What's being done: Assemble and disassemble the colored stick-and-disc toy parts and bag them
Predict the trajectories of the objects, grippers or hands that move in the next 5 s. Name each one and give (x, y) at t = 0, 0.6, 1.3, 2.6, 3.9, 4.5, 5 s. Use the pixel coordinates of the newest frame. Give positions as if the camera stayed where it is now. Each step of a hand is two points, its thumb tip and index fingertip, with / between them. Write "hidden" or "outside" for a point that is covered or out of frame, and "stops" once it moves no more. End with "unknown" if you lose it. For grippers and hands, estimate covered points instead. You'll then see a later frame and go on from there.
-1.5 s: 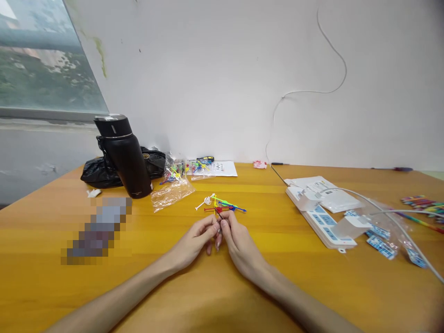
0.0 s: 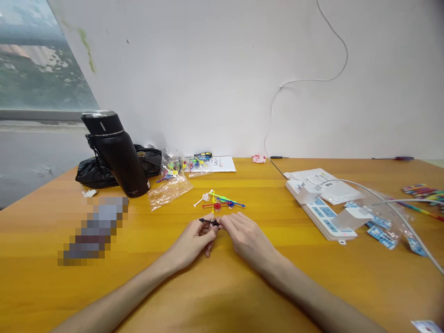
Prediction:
black toy stick: (208, 221) (207, 221) (215, 212) (223, 205) (258, 201) stops
black toy disc: (214, 223) (214, 223) (218, 219) (213, 219) (249, 197) stops
blue toy stick: (234, 203) (234, 203) (234, 203) (234, 203) (234, 203) (227, 220) (228, 206)
blue toy disc: (230, 204) (230, 204) hidden hidden hidden (218, 217) (224, 209)
neon green toy stick: (223, 198) (223, 198) (223, 198) (223, 198) hidden (210, 210) (215, 210)
red stick-and-disc piece: (217, 206) (217, 206) (217, 206) (217, 206) hidden hidden (195, 213)
left hand: (218, 231)/(212, 238) (218, 225)/(215, 236) (222, 226)/(222, 217) (214, 220)/(215, 216) (241, 200)/(242, 195) (212, 211)/(214, 210) (208, 210)/(210, 203)
right hand: (224, 225)/(223, 233) (227, 227)/(219, 230) (225, 215)/(221, 216) (230, 211)/(225, 211) (256, 197)/(256, 198) (226, 219)/(227, 220) (233, 214)/(233, 217)

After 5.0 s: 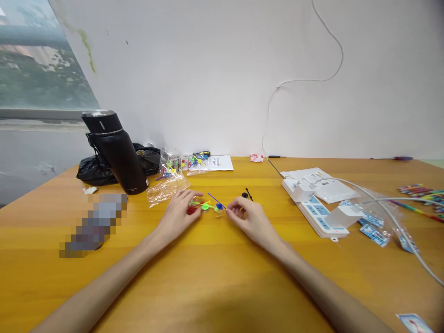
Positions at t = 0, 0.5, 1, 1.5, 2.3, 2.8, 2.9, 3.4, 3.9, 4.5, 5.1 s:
blue toy stick: (216, 201) (213, 200) (210, 208) (209, 211) (208, 215) (209, 204) (216, 211) (220, 215) (222, 220) (225, 220) (226, 218)
blue toy disc: (219, 206) (216, 207) (209, 211) hidden hidden (214, 212) (217, 216) (219, 219) (221, 223) (223, 224) (223, 220)
left hand: (204, 207)/(206, 200) (219, 210)/(212, 209) (221, 211)/(216, 213) (221, 216)/(221, 221) (223, 225)/(219, 230) (221, 219)/(217, 214) (220, 223)/(217, 219) (220, 227)/(221, 223) (221, 229)/(224, 223) (224, 231)/(227, 224) (224, 227)/(226, 219)
right hand: (228, 211)/(228, 214) (225, 216)/(225, 219) (221, 219)/(216, 214) (226, 216)/(217, 216) (226, 222)/(213, 220) (220, 218)/(219, 213) (217, 221)/(220, 216) (220, 216)/(223, 223) (222, 216)/(224, 218) (222, 214)/(228, 218) (222, 214)/(221, 214)

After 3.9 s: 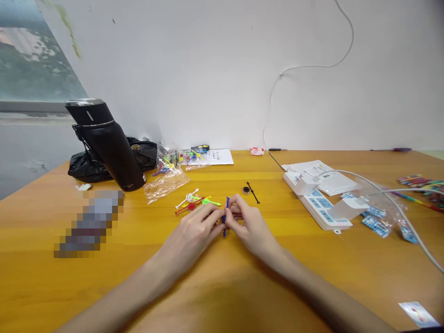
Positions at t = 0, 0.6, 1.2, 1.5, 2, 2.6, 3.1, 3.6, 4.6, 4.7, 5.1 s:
black toy stick: (253, 192) (253, 192) (253, 192) (253, 192) (253, 192) (253, 192) (253, 192) (253, 192) (253, 192) (253, 192) (248, 182)
blue toy stick: (226, 216) (233, 218) (238, 216) (234, 216) (239, 202) (239, 189) (234, 187) (229, 185) (258, 187) (258, 190) (249, 181)
blue toy disc: (223, 219) (226, 221) (226, 216) (222, 214) (216, 206) (220, 191) (228, 185) stops
left hand: (224, 225)/(226, 219) (227, 227)/(230, 220) (227, 223)/(229, 215) (226, 221)/(228, 218) (219, 212)/(220, 207) (223, 194)/(224, 191) (224, 190)/(228, 183) (193, 200)/(196, 194) (194, 202)/(198, 198) (194, 201)/(198, 196) (223, 190)/(228, 184)
right hand: (224, 211)/(226, 214) (225, 210)/(231, 213) (225, 209)/(224, 209) (226, 218)/(219, 211) (233, 200)/(231, 203) (239, 190)/(234, 188) (236, 185)/(233, 187) (237, 192)/(234, 190) (260, 186)/(260, 189) (259, 189)/(259, 192) (256, 186)/(254, 186)

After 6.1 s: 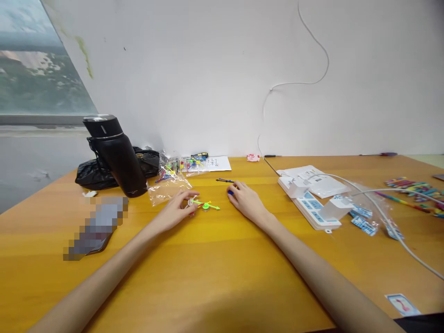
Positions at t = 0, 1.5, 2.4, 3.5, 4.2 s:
blue toy disc: (230, 192) (245, 192) stops
neon green toy stick: (210, 205) (200, 198) (203, 207) (211, 212) (215, 206)
neon green toy disc: (206, 206) (208, 207) (210, 210) (211, 216) (212, 217)
left hand: (197, 204)/(199, 196) (206, 202)/(207, 210) (210, 206)/(207, 212) (214, 222)/(218, 218) (212, 223)/(215, 224)
right hand: (230, 193)/(229, 192) (210, 212)/(204, 203) (217, 206)/(211, 208) (211, 207)/(209, 208) (213, 206)/(215, 209)

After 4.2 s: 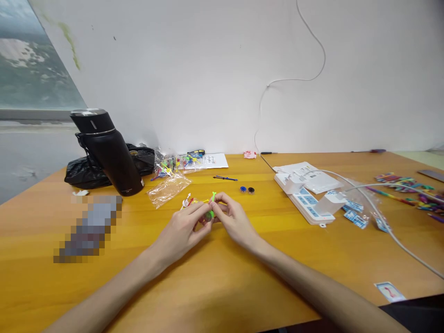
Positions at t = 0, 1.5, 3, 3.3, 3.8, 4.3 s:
neon green toy stick: (213, 203) (212, 199) (221, 180) stops
neon green toy disc: (210, 215) (198, 205) (210, 209) (213, 210) (254, 181) (251, 184)
left hand: (210, 221)/(212, 221) (206, 206)/(205, 205) (214, 213)/(210, 206) (213, 213)/(207, 205) (190, 204)/(193, 200) (192, 206)/(193, 203)
right hand: (211, 203)/(212, 206) (214, 201)/(213, 202) (218, 190)/(212, 192) (213, 216)/(209, 210) (253, 182)/(252, 179) (254, 180)/(250, 180)

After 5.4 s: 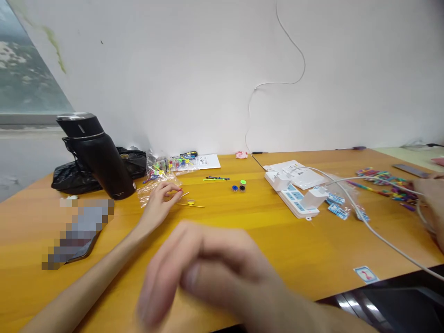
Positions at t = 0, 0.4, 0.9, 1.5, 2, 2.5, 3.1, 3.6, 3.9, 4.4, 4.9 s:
black toy stick: (216, 178) (216, 178) (216, 178) (216, 178) (209, 178) (208, 183) stops
blue toy stick: (220, 179) (220, 179) (220, 179) (220, 179) (212, 179) (211, 185) stops
neon green toy stick: (214, 179) (214, 179) (214, 179) (214, 179) (206, 180) (205, 185) stops
red stick-and-disc piece: (175, 192) (203, 185) (206, 187) (198, 188) (197, 189) (198, 188) (201, 191) (203, 195) (199, 196) stops
left hand: (180, 192)/(180, 192) (199, 176)/(199, 176) (204, 184)/(197, 178) (201, 193)/(196, 189) (199, 192)/(195, 189) (199, 193)/(196, 189) (202, 196)/(200, 192) (204, 199)/(204, 195) (204, 199)/(206, 200) (204, 200)/(204, 206) (202, 199)/(202, 198)
right hand: (189, 282)/(162, 324) (208, 185)/(205, 184) (210, 186)/(207, 186) (238, 172)/(233, 173) (215, 178)/(212, 177) (215, 179)/(212, 177) (226, 183)/(225, 181) (207, 200)/(203, 195) (204, 205)/(195, 195) (207, 202)/(201, 201) (202, 201)/(202, 200)

